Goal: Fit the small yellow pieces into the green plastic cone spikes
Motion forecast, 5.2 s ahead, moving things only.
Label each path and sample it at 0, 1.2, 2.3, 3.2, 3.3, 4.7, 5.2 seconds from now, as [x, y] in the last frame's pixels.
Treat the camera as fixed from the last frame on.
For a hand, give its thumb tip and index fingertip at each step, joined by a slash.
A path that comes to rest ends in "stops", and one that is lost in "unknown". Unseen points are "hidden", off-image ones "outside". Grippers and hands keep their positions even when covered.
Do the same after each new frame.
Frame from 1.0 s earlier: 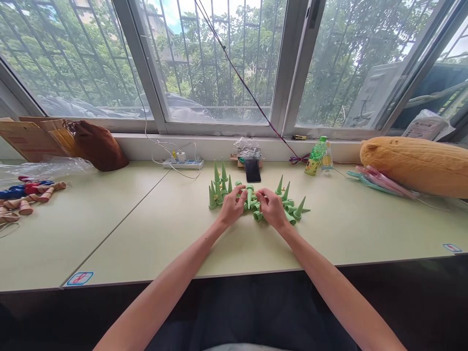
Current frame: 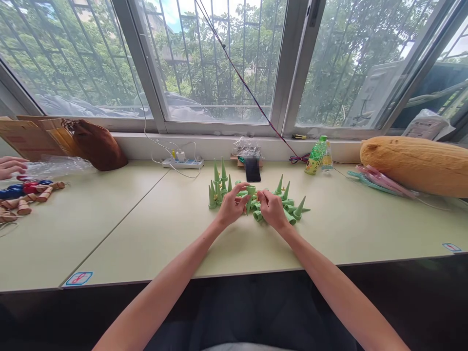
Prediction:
left hand: [251, 196]/[250, 186] [254, 196]/[252, 188] [247, 188]/[248, 197] [248, 189]/[248, 220] [247, 189]/[254, 216] [256, 203]/[256, 206] [255, 197]/[254, 200]

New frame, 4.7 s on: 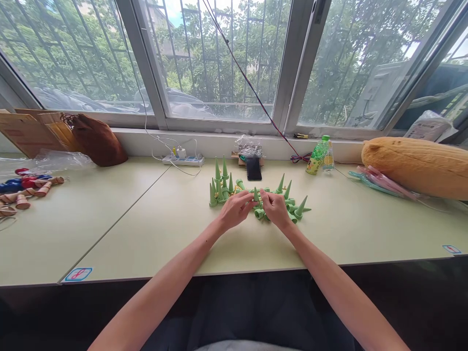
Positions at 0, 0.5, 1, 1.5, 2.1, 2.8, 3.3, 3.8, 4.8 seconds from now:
left hand: [257, 202]/[257, 205] [256, 196]/[255, 199] [256, 193]/[254, 216] [260, 201]/[251, 212] [259, 206]/[255, 209] [249, 187]/[253, 208] [251, 189]/[256, 208] [259, 199]/[253, 207] [255, 192]/[252, 209]
right hand: [260, 191]/[270, 206] [269, 186]/[269, 200] [262, 190]/[264, 203] [264, 189]/[266, 205] [262, 189]/[268, 209] [266, 189]/[266, 203] [261, 191]/[262, 205] [261, 191]/[266, 206] [264, 188]/[267, 202]

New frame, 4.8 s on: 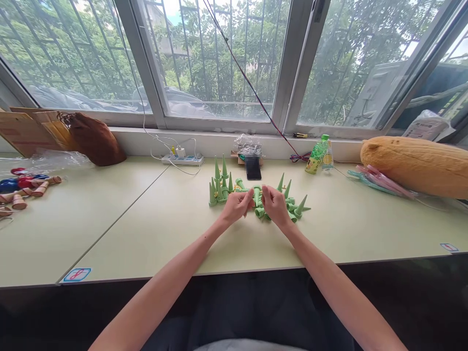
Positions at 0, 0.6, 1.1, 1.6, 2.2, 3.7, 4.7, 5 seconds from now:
left hand: [254, 191]/[251, 209] [257, 196]/[249, 207] [258, 200]/[258, 202] [257, 194]/[253, 194] [253, 190]/[253, 205] [255, 190]/[252, 212] [260, 201]/[253, 208] [257, 200]/[260, 199]

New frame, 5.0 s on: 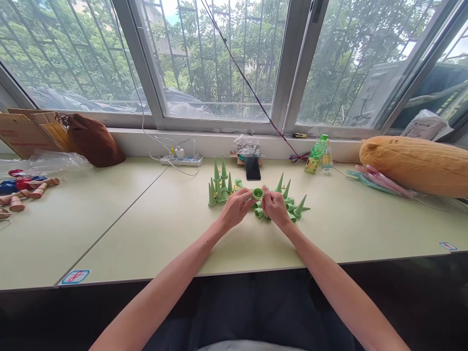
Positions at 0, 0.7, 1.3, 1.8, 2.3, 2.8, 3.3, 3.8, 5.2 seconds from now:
left hand: [257, 200]/[260, 199] [252, 188]/[253, 207] [259, 198]/[254, 207] [259, 202]/[258, 201] [251, 189]/[251, 207] [255, 191]/[254, 208] [260, 201]/[252, 209] [257, 204]/[258, 205] [259, 205]/[256, 206]

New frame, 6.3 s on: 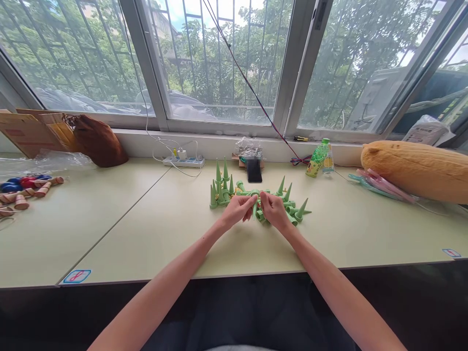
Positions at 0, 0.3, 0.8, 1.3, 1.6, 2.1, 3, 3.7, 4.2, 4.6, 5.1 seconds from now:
left hand: [258, 197]/[254, 213] [262, 205]/[253, 213] [260, 203]/[256, 206] [253, 190]/[254, 210] [255, 194]/[254, 208] [262, 206]/[259, 204] [258, 195]/[254, 214] [262, 205]/[258, 211] [257, 202]/[261, 197] [255, 192]/[253, 209] [262, 202]/[258, 208]

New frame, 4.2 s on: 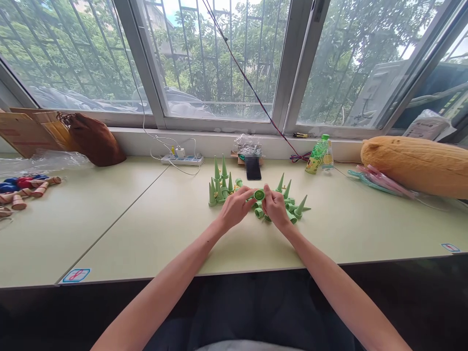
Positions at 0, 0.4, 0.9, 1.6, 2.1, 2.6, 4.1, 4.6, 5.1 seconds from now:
left hand: [256, 199]/[260, 194] [254, 190]/[252, 207] [260, 200]/[256, 206] [258, 198]/[257, 206] [259, 198]/[250, 213] [258, 195]/[257, 203] [257, 197]/[259, 198] [255, 192]/[257, 198] [254, 192]/[257, 199]
right hand: [265, 186]/[268, 207] [262, 190]/[266, 205] [261, 189]/[268, 206] [261, 188]/[268, 208] [258, 192]/[270, 207] [253, 196]/[265, 207] [253, 198]/[264, 210] [256, 198]/[262, 209] [253, 203]/[259, 213]

